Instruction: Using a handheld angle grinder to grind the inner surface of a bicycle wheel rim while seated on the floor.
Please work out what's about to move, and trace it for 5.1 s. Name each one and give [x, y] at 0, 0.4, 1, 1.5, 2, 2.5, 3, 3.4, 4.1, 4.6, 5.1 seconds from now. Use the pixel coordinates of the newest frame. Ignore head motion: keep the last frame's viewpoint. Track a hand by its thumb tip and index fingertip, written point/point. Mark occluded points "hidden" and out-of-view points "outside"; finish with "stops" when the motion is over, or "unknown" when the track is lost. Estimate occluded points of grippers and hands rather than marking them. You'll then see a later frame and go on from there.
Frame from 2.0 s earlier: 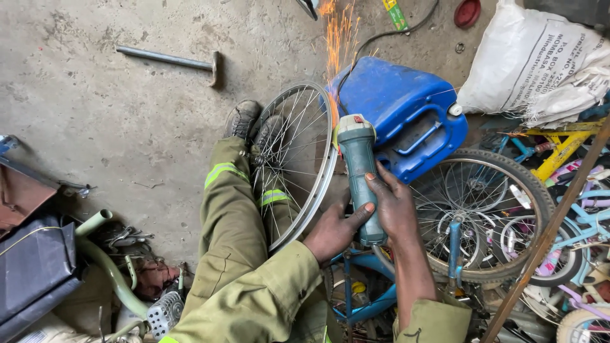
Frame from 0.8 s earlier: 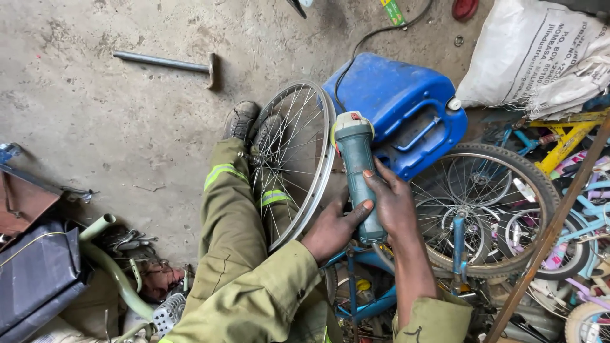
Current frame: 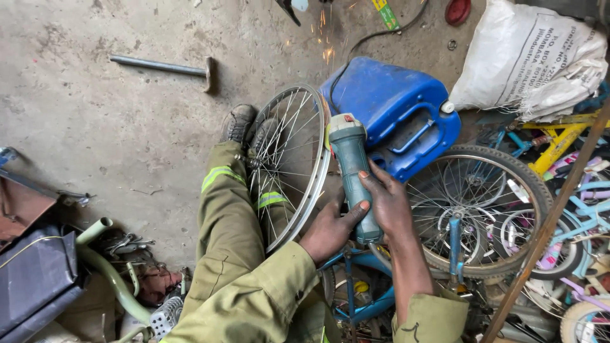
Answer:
teal angle grinder with yellow disc: [356, 175] [368, 180] [377, 197] [388, 204] [381, 195] [355, 193] [347, 187] [346, 183] stops
silver spoked bicycle wheel without tire: [287, 169] [287, 169] [287, 169] [289, 151] [284, 159] [280, 170] stops
left hand: [371, 199]/[351, 192] [384, 212]/[361, 200] [339, 230]/[335, 211] [285, 211]/[277, 219] [287, 198]/[280, 207] [340, 207]/[341, 210] [345, 203]/[342, 201] [349, 190]/[348, 200] [345, 186]/[342, 193] stops
right hand: [360, 176]/[369, 159] [374, 184]/[383, 167] [379, 223]/[395, 188] [382, 242]/[398, 193] [375, 230]/[390, 183] [359, 209]/[368, 181] [353, 196]/[358, 172] [342, 187]/[353, 164] stops

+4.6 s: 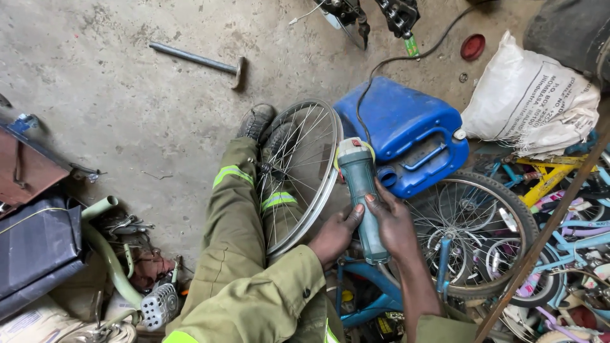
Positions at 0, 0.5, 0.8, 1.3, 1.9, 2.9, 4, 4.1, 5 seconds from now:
teal angle grinder with yellow disc: [363, 197] [363, 194] [364, 197] [365, 197] [364, 195] [369, 197] [370, 188] [371, 189] [425, 202]
silver spoked bicycle wheel without tire: [298, 178] [298, 178] [298, 178] [298, 178] [298, 178] [298, 178] [298, 178] [298, 178] [305, 153]
left hand: [365, 201]/[358, 208] [365, 201]/[360, 205] [364, 204]/[360, 208] [365, 204]/[360, 208] [364, 202]/[359, 207] [372, 203]/[365, 207] [371, 194]/[364, 201] [377, 195]/[367, 203] [318, 177]/[317, 178]
right hand: [366, 198]/[374, 181] [365, 198]/[373, 180] [366, 199]/[375, 181] [367, 199]/[377, 181] [364, 199]/[373, 180] [374, 202]/[382, 184] [371, 191]/[381, 174] [371, 194]/[381, 176] [407, 251]/[419, 207]

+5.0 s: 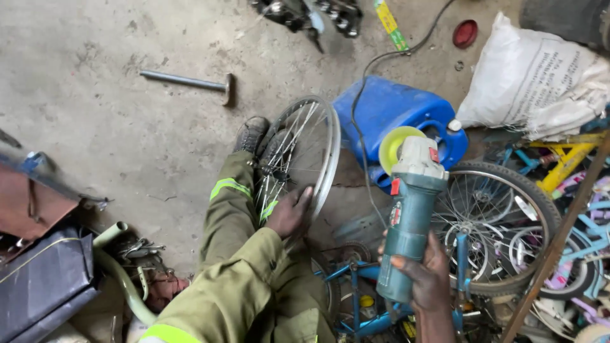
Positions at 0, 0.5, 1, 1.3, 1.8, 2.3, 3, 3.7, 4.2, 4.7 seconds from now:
teal angle grinder with yellow disc: [410, 212] [394, 221] [354, 222] [345, 222] [338, 223] stops
silver spoked bicycle wheel without tire: [297, 170] [288, 174] [287, 186] stops
left hand: [309, 193]/[309, 193] [282, 214]/[276, 223] [345, 238]/[353, 237] [345, 238]/[347, 235] [336, 234]/[344, 234] stops
right hand: [394, 262]/[406, 217] [384, 266]/[391, 221] [360, 238]/[368, 215] [356, 231]/[358, 212] [345, 224]/[350, 209] stops

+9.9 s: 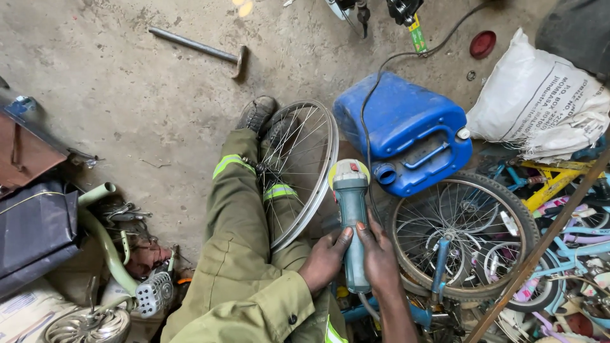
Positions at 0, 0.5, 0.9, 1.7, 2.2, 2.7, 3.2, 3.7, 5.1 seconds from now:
teal angle grinder with yellow disc: [354, 223] [351, 222] [358, 223] [351, 223] [376, 225] [378, 225] [378, 227] [373, 224] [361, 191]
silver spoked bicycle wheel without tire: [297, 175] [297, 175] [297, 175] [297, 175] [297, 175] [292, 161] [301, 155] [300, 154] [294, 167]
left hand: [349, 233]/[354, 237] [345, 231]/[352, 239] [350, 233]/[352, 250] [345, 234]/[352, 236] [314, 216]/[314, 218] [279, 203]/[267, 219] [276, 204]/[270, 213] [282, 201]/[270, 208] [368, 206]/[357, 204]
right hand: [361, 227]/[367, 210] [356, 226]/[364, 210] [363, 229]/[370, 207] [357, 230]/[364, 210] [377, 242]/[392, 217] [370, 255]/[387, 221] [370, 257]/[388, 220] [363, 254]/[382, 219] [363, 198]/[379, 181]

